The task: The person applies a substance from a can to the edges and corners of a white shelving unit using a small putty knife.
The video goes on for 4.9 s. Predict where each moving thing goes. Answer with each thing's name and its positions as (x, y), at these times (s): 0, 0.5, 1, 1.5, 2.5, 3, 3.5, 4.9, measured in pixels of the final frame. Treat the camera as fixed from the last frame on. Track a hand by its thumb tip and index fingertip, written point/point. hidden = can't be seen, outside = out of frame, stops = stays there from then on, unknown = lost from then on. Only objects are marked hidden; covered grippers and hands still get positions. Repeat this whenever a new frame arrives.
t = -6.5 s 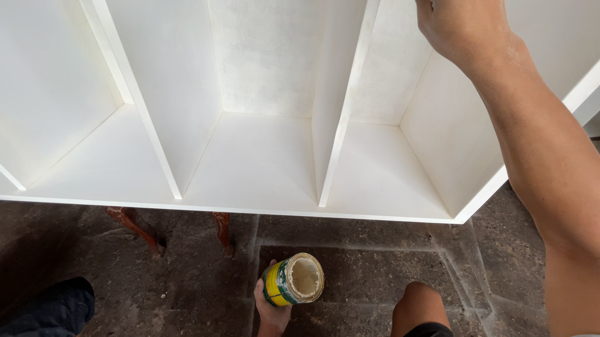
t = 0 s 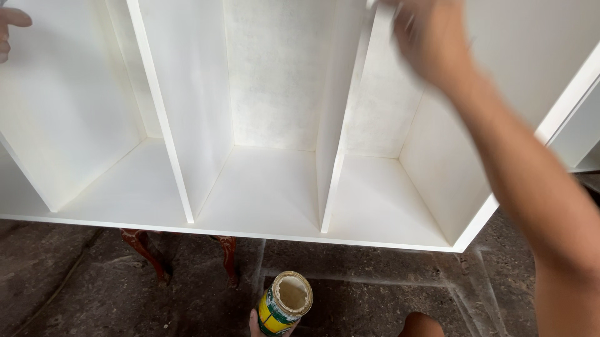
yellow and green putty can: (284, 303) (292, 315) (298, 328) (276, 315) (269, 304) (260, 303) (256, 306) (297, 315)
small putty knife: hidden (316, 311) (337, 333) outside (342, 331) (339, 324) (340, 311) (410, 217)
left hand: (250, 305)/(272, 292) (257, 316)/(271, 298) (265, 324)/(272, 309) (248, 327)/(260, 317) (236, 314)/(247, 297) (228, 316)/(241, 295) (226, 319)/(240, 298) (219, 322)/(254, 296)

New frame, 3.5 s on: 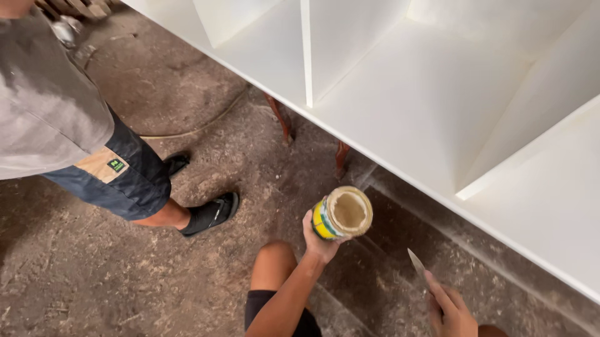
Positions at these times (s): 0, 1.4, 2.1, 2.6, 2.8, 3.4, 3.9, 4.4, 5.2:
yellow and green putty can: (341, 214) (347, 297) outside (291, 278) (276, 258) (85, 300) (25, 261) (26, 238) (32, 225)
small putty knife: (423, 274) outside (464, 332) outside outside (301, 43) (282, 44) (272, 30) (273, 17)
left hand: (310, 210)/(332, 199) (259, 252)/(317, 235) (254, 240)/(318, 233) (220, 198)/(280, 202) (192, 194)/(262, 199) (46, 245)/(131, 244) (22, 218)/(103, 223) (20, 200)/(100, 210) (30, 178)/(108, 192)
right hand: (428, 292)/(427, 268) outside outside outside outside (289, 55)/(312, 44) (271, 49)/(290, 44) (249, 34)/(273, 30) (251, 22)/(279, 23)

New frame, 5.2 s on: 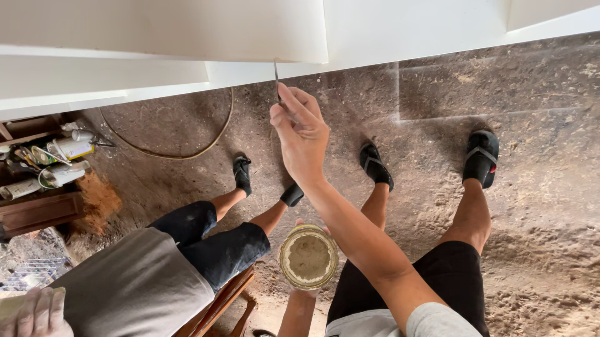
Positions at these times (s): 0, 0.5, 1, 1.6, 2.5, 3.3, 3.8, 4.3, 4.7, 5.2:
yellow and green putty can: (308, 257) (309, 253) (311, 251) (311, 251) (303, 251) (300, 249) (310, 255) (331, 258) (323, 258) (261, 273)
small putty knife: (277, 88) (297, 88) (290, 86) (291, 89) (275, 85) (294, 91) (325, 138) (459, 212) (475, 214) (428, 299)
left hand: (285, 248)/(304, 223) (281, 242)/(301, 217) (282, 239)/(304, 215) (281, 241)/(303, 216) (276, 242)/(296, 218) (269, 242)/(291, 218) (274, 250)/(302, 230) (292, 256)/(321, 236) (283, 261)/(309, 236) (202, 288)/(230, 239)
right hand: (275, 110)/(284, 86) (302, 104)/(302, 84) (296, 104)/(294, 83) (296, 104)/(295, 85) (275, 112)/(279, 89) (303, 105)/(298, 84) (333, 155)/(329, 137) (454, 202)/(450, 182) (474, 209)/(473, 178) (420, 294)/(403, 281)

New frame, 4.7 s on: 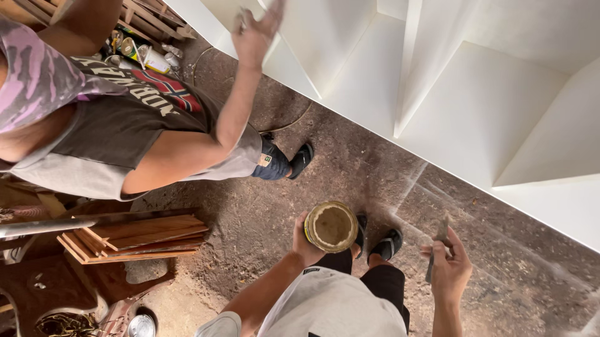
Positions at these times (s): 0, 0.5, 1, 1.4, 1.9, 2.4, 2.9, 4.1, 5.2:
yellow and green putty can: (331, 227) (313, 196) (300, 166) (282, 172) (281, 135) (246, 104) (227, 92) (221, 88) (224, 81)
small putty knife: (437, 249) (426, 220) (370, 208) (395, 188) (290, 134) (250, 98) (266, 87) (298, 94) (282, 42)
left hand: (307, 212)/(332, 210) (276, 179)/(309, 168) (256, 153)/(286, 131) (239, 166)/(254, 131) (236, 132)/(258, 98) (203, 92)/(233, 69) (191, 79)/(219, 61) (217, 78)/(246, 76) (224, 68)/(252, 77)
right hand: (439, 244)/(446, 230) (422, 219)/(421, 207) (376, 228)/(359, 208) (426, 211)/(406, 195) (306, 147)/(292, 133) (255, 109)/(251, 101) (281, 89)/(276, 84) (296, 96)/(299, 93) (279, 55)/(283, 44)

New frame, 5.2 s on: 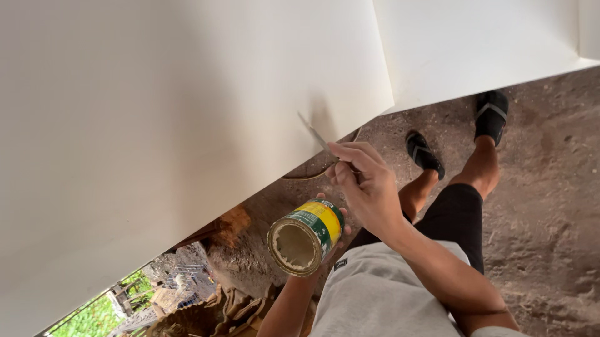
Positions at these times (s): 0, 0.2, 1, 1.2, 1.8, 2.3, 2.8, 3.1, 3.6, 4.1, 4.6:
yellow and green putty can: (306, 236) (302, 239) (292, 232) (289, 227) (284, 211) (280, 202) (275, 203) (278, 197) (272, 203) (276, 199) (272, 203)
small putty knife: (326, 148) (321, 154) (318, 158) (319, 156) (314, 156) (309, 167) (299, 178) (317, 159) (304, 167) (314, 162) (305, 170)
left hand: (291, 223)/(321, 193) (292, 222)/(321, 194) (289, 224)/(314, 191) (290, 216)/(314, 186) (300, 194)/(317, 177) (297, 186)/(313, 173) (291, 182)/(306, 173) (291, 179)/(302, 174) (293, 182)/(306, 176) (293, 181)/(308, 174) (294, 182)/(311, 175)
right hand: (338, 168)/(330, 149) (332, 171)/(322, 152) (324, 178)/(317, 155) (330, 179)/(322, 155) (321, 178)/(316, 152) (308, 183)/(307, 154) (298, 198)/(296, 167) (324, 181)/(318, 156) (306, 185)/(302, 157) (318, 184)/(311, 157) (310, 189)/(304, 162)

